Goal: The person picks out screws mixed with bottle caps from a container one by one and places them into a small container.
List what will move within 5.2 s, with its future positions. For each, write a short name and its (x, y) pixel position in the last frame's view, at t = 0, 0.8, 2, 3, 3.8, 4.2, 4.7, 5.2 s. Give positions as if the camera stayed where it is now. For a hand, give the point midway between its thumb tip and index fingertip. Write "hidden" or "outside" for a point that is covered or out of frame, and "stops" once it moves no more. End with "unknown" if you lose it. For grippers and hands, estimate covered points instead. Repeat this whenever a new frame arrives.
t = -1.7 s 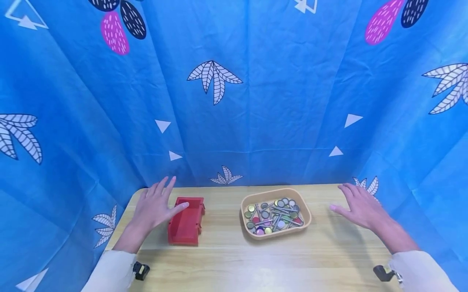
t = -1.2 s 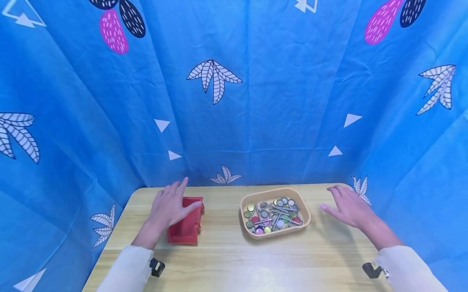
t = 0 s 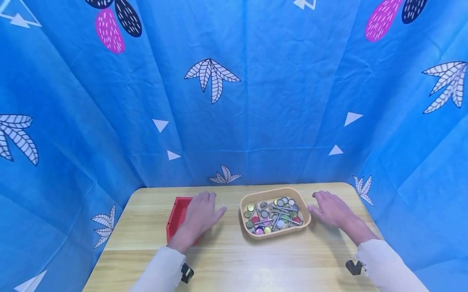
beige plastic tray: (276, 213) (276, 213) (275, 212) (273, 215) (267, 217) (263, 218) stops
left hand: (217, 203) (232, 212) (240, 221) (239, 222) (232, 221) (229, 222) (225, 222) (224, 219)
right hand: (309, 202) (304, 207) (304, 210) (303, 214) (298, 220) (295, 221) stops

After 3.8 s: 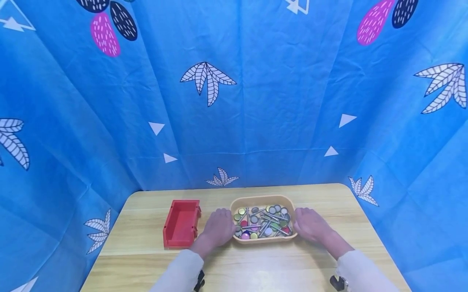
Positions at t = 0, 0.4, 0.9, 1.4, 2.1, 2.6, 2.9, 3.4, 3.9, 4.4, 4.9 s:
left hand: (229, 223) (225, 224) (222, 224) (221, 221) (239, 222) (241, 227) (241, 228) (241, 230) (240, 230) (240, 226) (242, 219)

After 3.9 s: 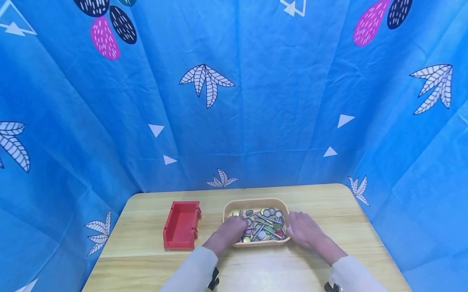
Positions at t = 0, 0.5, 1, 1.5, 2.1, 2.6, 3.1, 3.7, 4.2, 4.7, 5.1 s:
long silver screw: hidden hidden (247, 218) (245, 217) (239, 219) (231, 219) (224, 219) (213, 214) (204, 212) (195, 210) (191, 209)
left hand: (240, 231) (240, 226) (241, 219) (237, 220) (230, 222) (224, 221) (216, 220) (207, 219) (199, 219) (188, 215) (180, 216)

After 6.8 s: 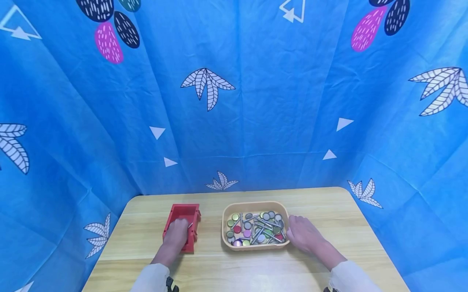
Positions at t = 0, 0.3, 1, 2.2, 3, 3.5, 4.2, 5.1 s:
left hand: (186, 231) (184, 221) (206, 207) (237, 224) (238, 227) (240, 228) (236, 227) (230, 220)

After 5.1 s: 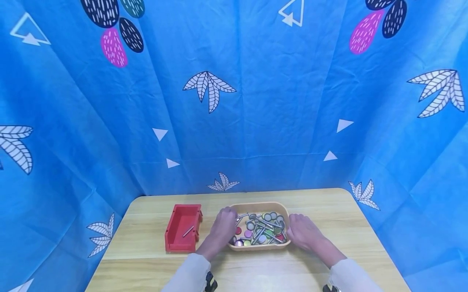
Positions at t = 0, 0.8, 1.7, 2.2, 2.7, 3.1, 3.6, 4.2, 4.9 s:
long silver screw: (241, 217) (230, 219) (218, 216) (212, 216) (204, 215) (196, 216) (192, 218) (189, 227) (190, 228)
left hand: (231, 220) (223, 221) (211, 220) (204, 221) (197, 221) (190, 222) (183, 225) (180, 234) (185, 236)

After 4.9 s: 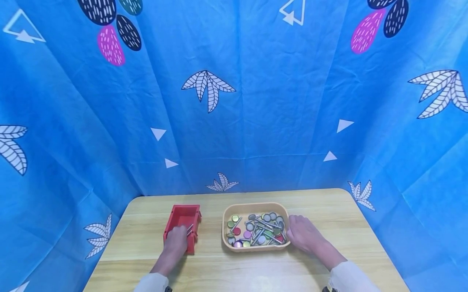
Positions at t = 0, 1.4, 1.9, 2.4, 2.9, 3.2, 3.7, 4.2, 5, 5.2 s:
long silver screw: (236, 225) (236, 225) (236, 225) hidden hidden hidden hidden (246, 217) (234, 213) (232, 213)
left hand: (183, 237) (208, 212) (227, 218) (234, 227) (237, 231) (236, 232) (237, 231) (235, 227) (225, 219) (222, 218)

